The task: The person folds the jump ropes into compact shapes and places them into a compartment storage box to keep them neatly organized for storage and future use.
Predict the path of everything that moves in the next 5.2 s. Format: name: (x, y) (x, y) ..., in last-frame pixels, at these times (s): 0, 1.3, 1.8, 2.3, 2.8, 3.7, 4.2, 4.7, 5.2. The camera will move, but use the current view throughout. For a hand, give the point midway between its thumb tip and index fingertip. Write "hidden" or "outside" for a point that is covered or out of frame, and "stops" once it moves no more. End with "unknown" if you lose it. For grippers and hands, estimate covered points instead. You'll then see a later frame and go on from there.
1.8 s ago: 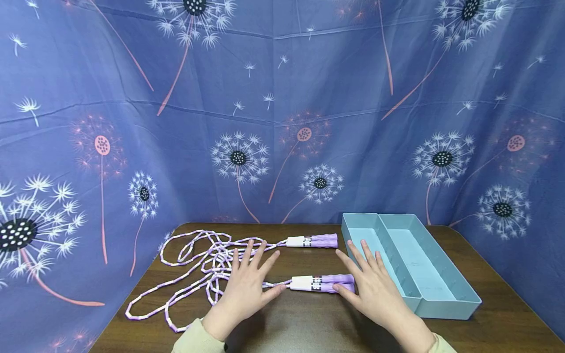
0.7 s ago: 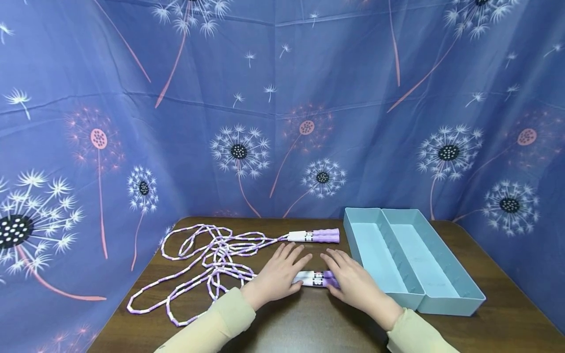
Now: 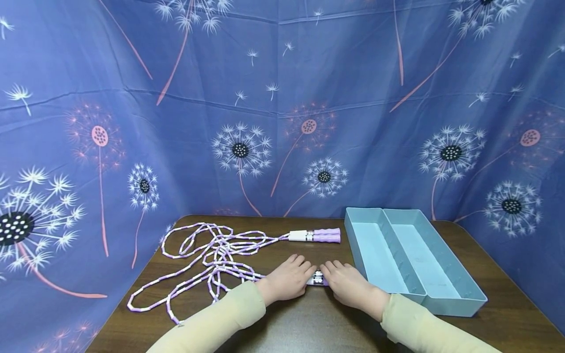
purple and white beaded jump rope: (318, 278) (319, 262) (319, 261) (320, 259) (321, 258) (321, 251) (322, 251) (325, 247) (328, 231)
left hand: (316, 279) (311, 258) (312, 255) (307, 255) (310, 254) (301, 245) (300, 245) (298, 248) (293, 258)
right hand: (334, 279) (331, 262) (328, 258) (330, 255) (332, 257) (333, 252) (330, 251) (333, 246) (339, 231)

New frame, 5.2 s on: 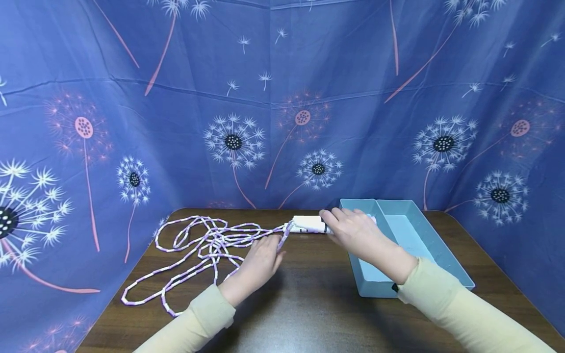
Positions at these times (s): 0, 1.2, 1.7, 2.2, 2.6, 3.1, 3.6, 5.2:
purple and white beaded jump rope: (322, 224) (323, 220) (319, 223) (316, 229) (316, 234) (318, 235) (319, 236) (312, 253)
left hand: (288, 250) (294, 248) (307, 245) (317, 252) (317, 256) (319, 257) (317, 255) (304, 231)
right hand: (333, 224) (329, 233) (325, 238) (324, 237) (325, 239) (329, 240) (330, 240) (325, 252)

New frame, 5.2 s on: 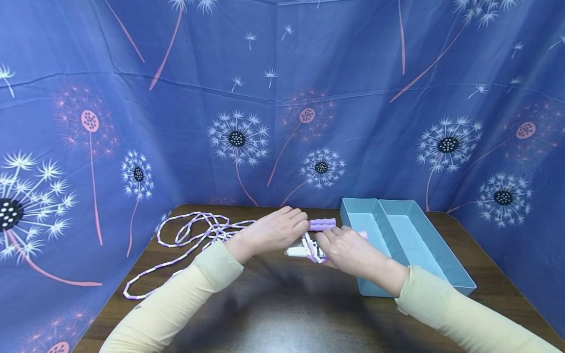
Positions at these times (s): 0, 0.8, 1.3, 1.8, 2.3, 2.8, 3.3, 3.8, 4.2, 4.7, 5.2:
purple and white beaded jump rope: (315, 251) (317, 242) (323, 228) (325, 219) (324, 223) (322, 237) (317, 255) (314, 259) (312, 261) (315, 243) (317, 232)
left hand: (308, 230) (316, 236) (324, 235) (324, 248) (319, 260) (317, 257) (311, 255) (309, 247) (303, 231) (313, 239) unknown
right hand: (328, 250) (326, 241) (333, 227) (337, 220) (339, 225) (341, 233) (333, 248) (332, 255) (325, 255) (324, 243) (329, 233)

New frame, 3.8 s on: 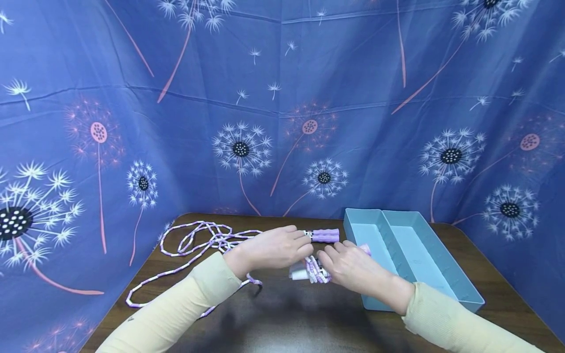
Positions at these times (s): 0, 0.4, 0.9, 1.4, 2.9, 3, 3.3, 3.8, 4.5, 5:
purple and white beaded jump rope: (316, 269) (314, 271) (317, 253) (319, 242) (324, 238) (324, 238) (323, 252) (319, 266) (316, 265) (320, 260)
left hand: (311, 257) (306, 240) (315, 249) unknown
right hand: (334, 265) (328, 265) (326, 253) (331, 242) (347, 237) (347, 238) (340, 245) (332, 259) stops

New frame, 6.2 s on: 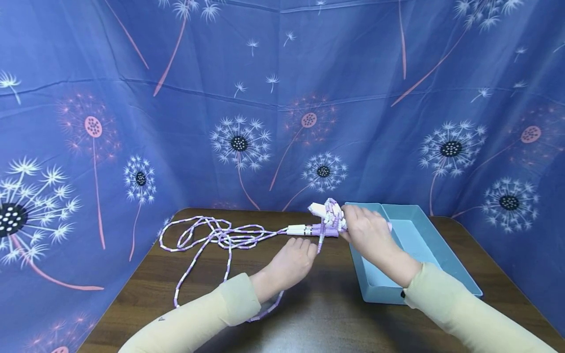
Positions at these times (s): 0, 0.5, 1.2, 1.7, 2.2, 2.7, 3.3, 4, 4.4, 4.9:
purple and white beaded jump rope: (333, 216) (331, 220) (326, 234) (323, 246) (319, 255) (316, 260) (316, 256) (322, 231) (323, 226) (324, 222)
left hand: (317, 252) (323, 261) (322, 249) (318, 240) (312, 230) (313, 230) (311, 230) (312, 245) (317, 247) (318, 257)
right hand: (348, 222) (351, 224) (350, 231) (345, 239) (338, 246) (331, 249) (331, 248) (340, 229) (340, 227) (342, 225)

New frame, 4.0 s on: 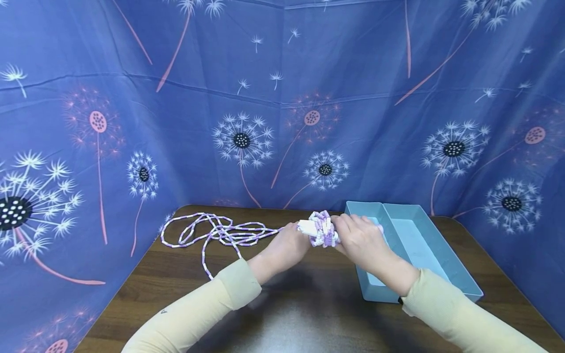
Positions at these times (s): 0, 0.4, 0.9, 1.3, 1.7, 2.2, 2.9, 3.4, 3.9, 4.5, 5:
purple and white beaded jump rope: (324, 229) (325, 224) (326, 221) (330, 220) (328, 227) (327, 238) (320, 252) (316, 260) (315, 259) (324, 232) (327, 230)
left hand: (314, 243) (318, 246) (319, 255) (317, 251) (316, 245) (317, 239) (318, 226) (319, 226) (320, 227) (322, 237) (322, 240)
right hand: (342, 228) (342, 225) (344, 224) (347, 224) (351, 226) (347, 236) (339, 249) (332, 255) (328, 255) (343, 234) (348, 230)

